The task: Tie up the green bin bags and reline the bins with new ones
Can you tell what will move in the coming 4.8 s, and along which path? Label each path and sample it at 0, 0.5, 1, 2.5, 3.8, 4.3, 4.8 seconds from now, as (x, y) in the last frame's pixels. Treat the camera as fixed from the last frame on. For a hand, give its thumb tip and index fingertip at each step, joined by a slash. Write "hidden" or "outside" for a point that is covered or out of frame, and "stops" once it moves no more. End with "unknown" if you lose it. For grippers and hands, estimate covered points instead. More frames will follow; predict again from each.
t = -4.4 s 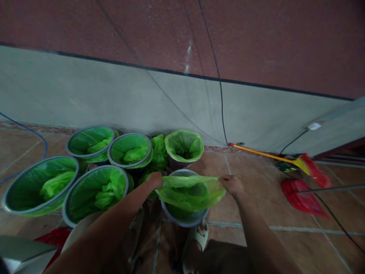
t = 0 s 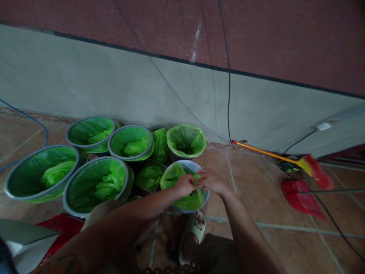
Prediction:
right hand: (197, 184)/(194, 175) (196, 181)/(196, 172) (202, 183)/(198, 174) (186, 172)/(188, 171) (210, 153)/(209, 148) (201, 161)/(200, 161) (195, 176)/(200, 183)

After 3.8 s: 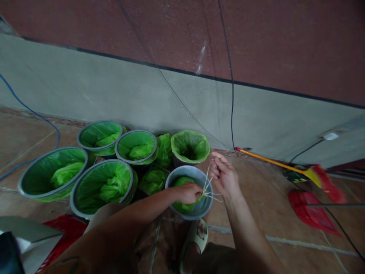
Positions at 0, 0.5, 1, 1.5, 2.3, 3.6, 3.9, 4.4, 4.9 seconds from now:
right hand: (215, 159)/(213, 154) (205, 167)/(204, 167) (199, 181)/(203, 189) unknown

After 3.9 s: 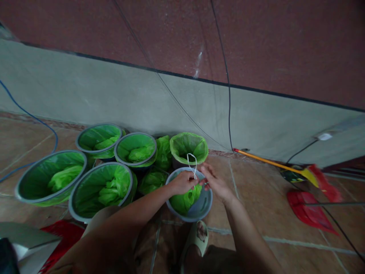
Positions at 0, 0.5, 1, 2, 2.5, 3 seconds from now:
left hand: (198, 182)/(197, 186) (197, 180)/(195, 181) (193, 183)/(192, 180) (197, 178)/(196, 178) stops
right hand: (201, 168)/(199, 166) (195, 181)/(195, 185) (192, 187)/(193, 190) (195, 180)/(196, 183) unknown

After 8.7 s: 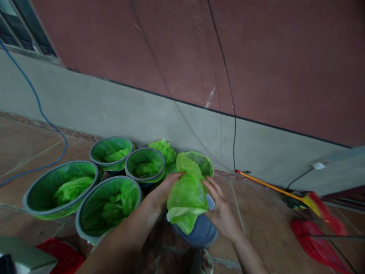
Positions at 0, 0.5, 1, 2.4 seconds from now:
green bin bag with white-edged rim: hidden (212, 210) (208, 209) (208, 186)
right hand: (201, 205)/(202, 183) (259, 197)/(256, 198) unknown

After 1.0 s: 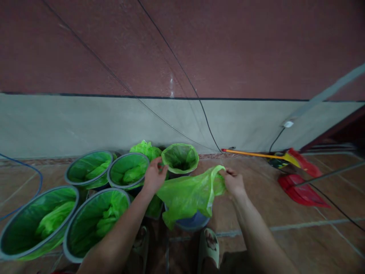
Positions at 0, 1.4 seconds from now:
green bin bag with white-edged rim: (191, 195) (188, 174)
left hand: (166, 169)/(162, 161) (153, 165)/(156, 160)

